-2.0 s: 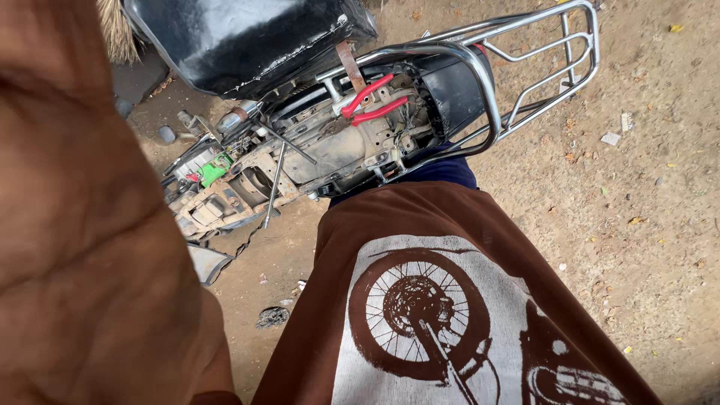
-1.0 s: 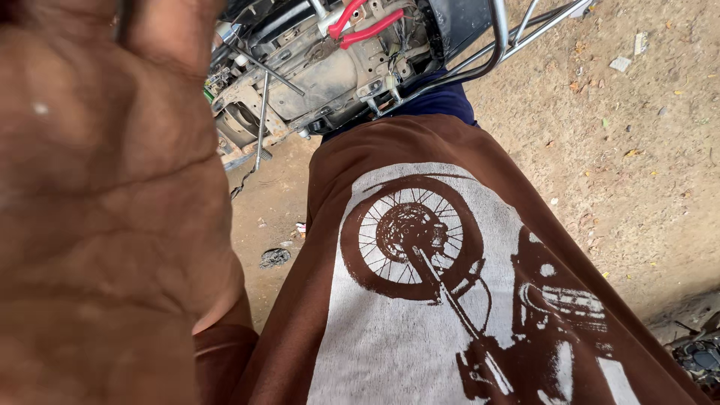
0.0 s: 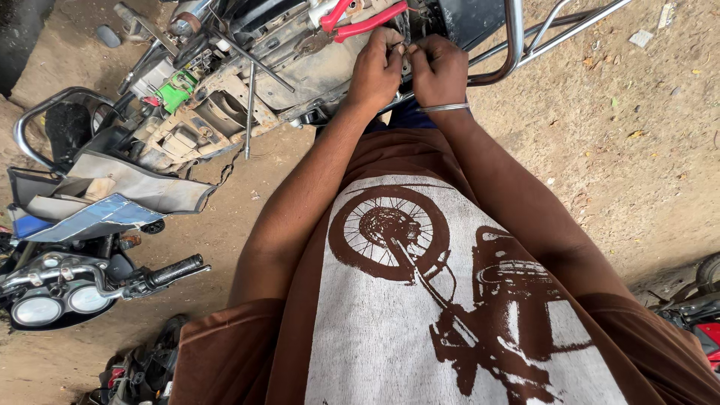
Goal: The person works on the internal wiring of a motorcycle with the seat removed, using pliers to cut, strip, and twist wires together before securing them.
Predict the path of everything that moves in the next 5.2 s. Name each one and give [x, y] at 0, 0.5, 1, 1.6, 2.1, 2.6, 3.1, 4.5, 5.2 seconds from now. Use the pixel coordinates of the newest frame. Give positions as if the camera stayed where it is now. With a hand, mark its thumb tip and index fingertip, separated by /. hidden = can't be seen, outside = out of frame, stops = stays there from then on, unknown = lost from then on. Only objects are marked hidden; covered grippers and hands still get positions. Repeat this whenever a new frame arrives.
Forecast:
red-handled pliers: [347, 25] [347, 25] [347, 25] [347, 25] [322, 22] [311, 21] [447, 112] [440, 85] [447, 90]
bunch of thin motorcycle wires: [405, 49] [406, 41] [398, 48] [382, 51] [379, 54] [377, 58] [396, 44] [404, 29] [415, 37]
left hand: [402, 47]/[399, 40] [402, 42]/[406, 34] [392, 39]/[396, 41] [377, 60]/[371, 44] [366, 42]/[362, 36] [384, 59]/[374, 42] [391, 45]/[391, 46] [393, 30]/[397, 48] [397, 53]/[406, 45]
right hand: [413, 45]/[413, 47] [411, 61]/[412, 50] [403, 53]/[403, 48] [390, 50]/[390, 53] [361, 29]/outside [344, 34]/[342, 2] [442, 137]/[455, 126] [432, 100]/[433, 63] [446, 116]/[442, 72]

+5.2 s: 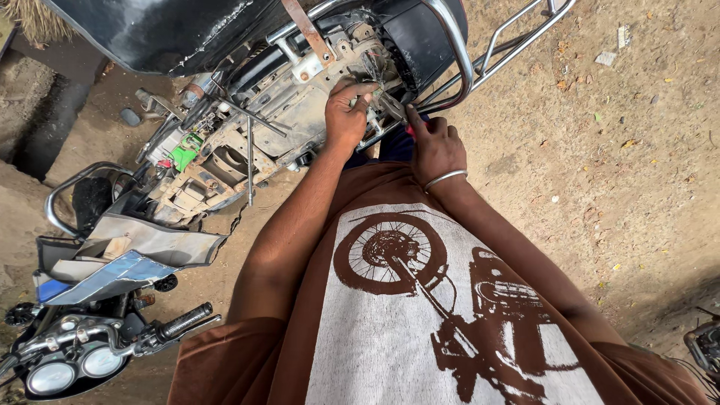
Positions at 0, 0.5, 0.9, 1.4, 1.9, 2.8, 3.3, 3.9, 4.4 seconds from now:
red-handled pliers: [407, 121] [406, 117] [406, 133] [411, 116] [407, 135] [411, 120] [407, 138] [418, 106] [401, 84]
right hand: [422, 143]/[411, 106] [423, 134]/[411, 100] [401, 141]/[391, 121] [428, 135]/[416, 97] [402, 148]/[391, 129] [433, 141]/[417, 101] [410, 145]/[403, 141] [413, 113]/[409, 102] [390, 95]/[395, 77]

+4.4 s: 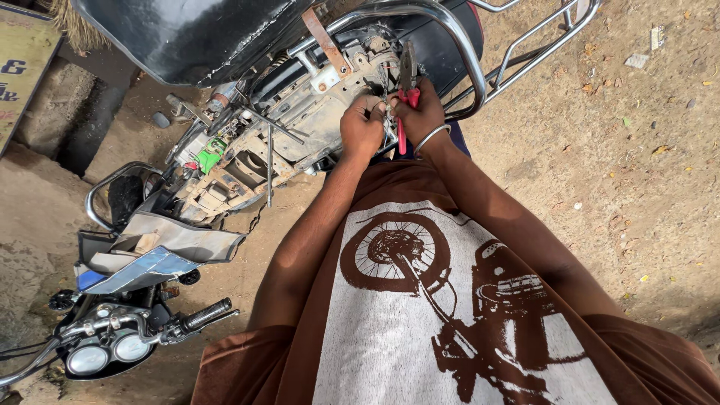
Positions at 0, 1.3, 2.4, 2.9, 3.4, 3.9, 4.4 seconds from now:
red-handled pliers: [406, 97] [407, 88] [419, 88] [343, 80] [334, 67] stops
roll of black electrical tape: hidden hidden hidden hidden [300, 161] [343, 211] [460, 381]
bunch of thin motorcycle wires: [387, 104] [384, 95] [395, 94] [387, 87] [379, 81] stops
left hand: [383, 105]/[383, 103] [385, 94]/[384, 95] [388, 98]/[387, 97] [375, 144]/[359, 125] [299, 176]/[299, 159] [336, 222]/[329, 211] [442, 392]/[438, 382]
right hand: [396, 106]/[402, 89] [397, 93]/[395, 88] [406, 96]/[413, 79] [344, 86]/[323, 71] [362, 127]/[345, 107] [391, 233]/[383, 213] [451, 391]/[454, 377]

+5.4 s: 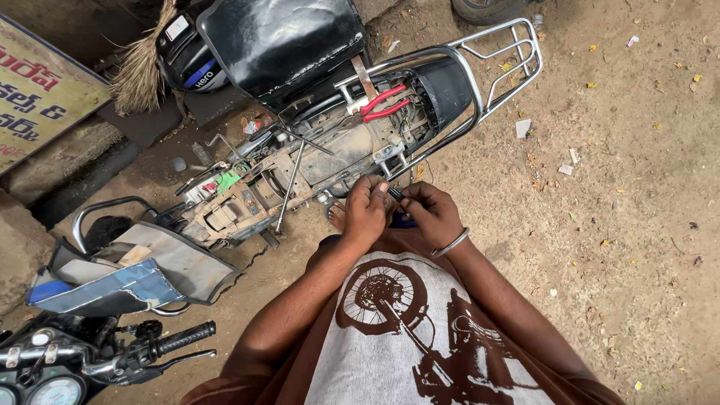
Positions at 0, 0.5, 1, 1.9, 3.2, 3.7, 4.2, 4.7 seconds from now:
roll of black electrical tape: [395, 195] [416, 140] [409, 136] [421, 135] [419, 138] [425, 130] [412, 148] [421, 133]
bunch of thin motorcycle wires: [407, 121] [402, 135] [400, 137] [408, 136] [406, 141] [413, 134] [407, 142] [404, 141]
left hand: [385, 183]/[388, 187] [402, 127]/[396, 120] [399, 125]/[397, 121] [406, 127]/[404, 122] [421, 137]/[416, 137] [416, 132]/[407, 134] [400, 128]/[408, 137] [402, 127]/[395, 134]
right hand: [407, 202]/[405, 193] [420, 127]/[418, 130] [406, 123]/[404, 125] [413, 123]/[412, 123] [427, 125]/[427, 136] [430, 124]/[425, 124] [415, 129]/[415, 135] [412, 134]/[417, 133]

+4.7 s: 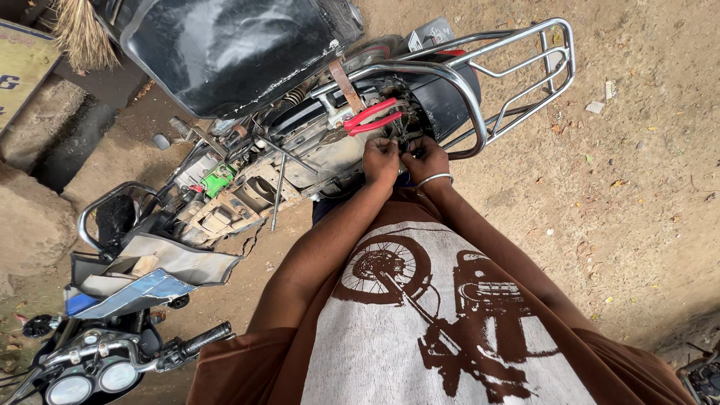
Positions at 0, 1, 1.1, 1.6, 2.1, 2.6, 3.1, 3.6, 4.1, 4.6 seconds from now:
left hand: [395, 139]/[387, 144] [413, 144]/[408, 143] [411, 141]/[404, 144] [409, 136]/[405, 146] [399, 141]/[399, 149] [403, 150]/[402, 151] [401, 143]/[402, 148] [400, 145]/[400, 146] [403, 140]/[404, 140] [403, 140]/[403, 138]

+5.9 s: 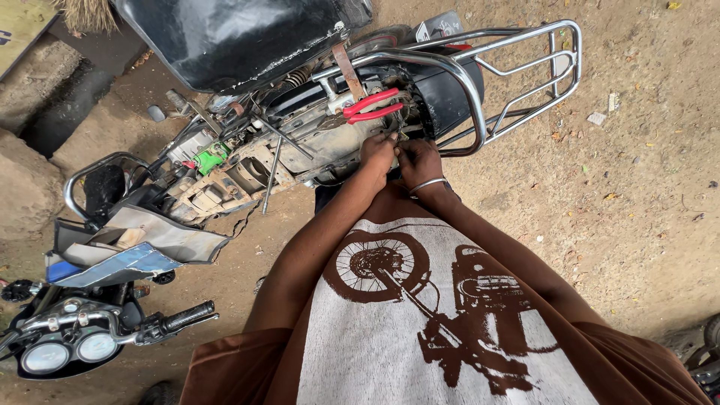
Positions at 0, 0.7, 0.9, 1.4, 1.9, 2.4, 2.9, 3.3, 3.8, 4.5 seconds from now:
red-handled pliers: [362, 110] [362, 110] [362, 110] [362, 110] [356, 143] [356, 123] [418, 169] [408, 158] [399, 148] [394, 141]
bunch of thin motorcycle wires: [397, 137] [387, 134] [387, 134] [394, 140] [392, 142] [386, 152] [391, 140] [385, 132] [385, 120] [384, 123]
left hand: [395, 134]/[398, 143] [380, 123]/[382, 134] [379, 124]/[373, 130] [394, 171]/[384, 148] [390, 144]/[395, 146] [387, 156]/[383, 148] [388, 158]/[387, 150] [379, 149]/[370, 141] [377, 137]/[365, 144] [380, 145]/[371, 144]
right hand: [399, 151]/[400, 148] [388, 147]/[393, 136] [393, 139]/[394, 138] [397, 148]/[398, 147] [368, 157]/[373, 132] [365, 130]/[357, 118] [416, 178]/[416, 157] [405, 168]/[406, 147] [392, 155]/[390, 151] [386, 152]/[389, 152]

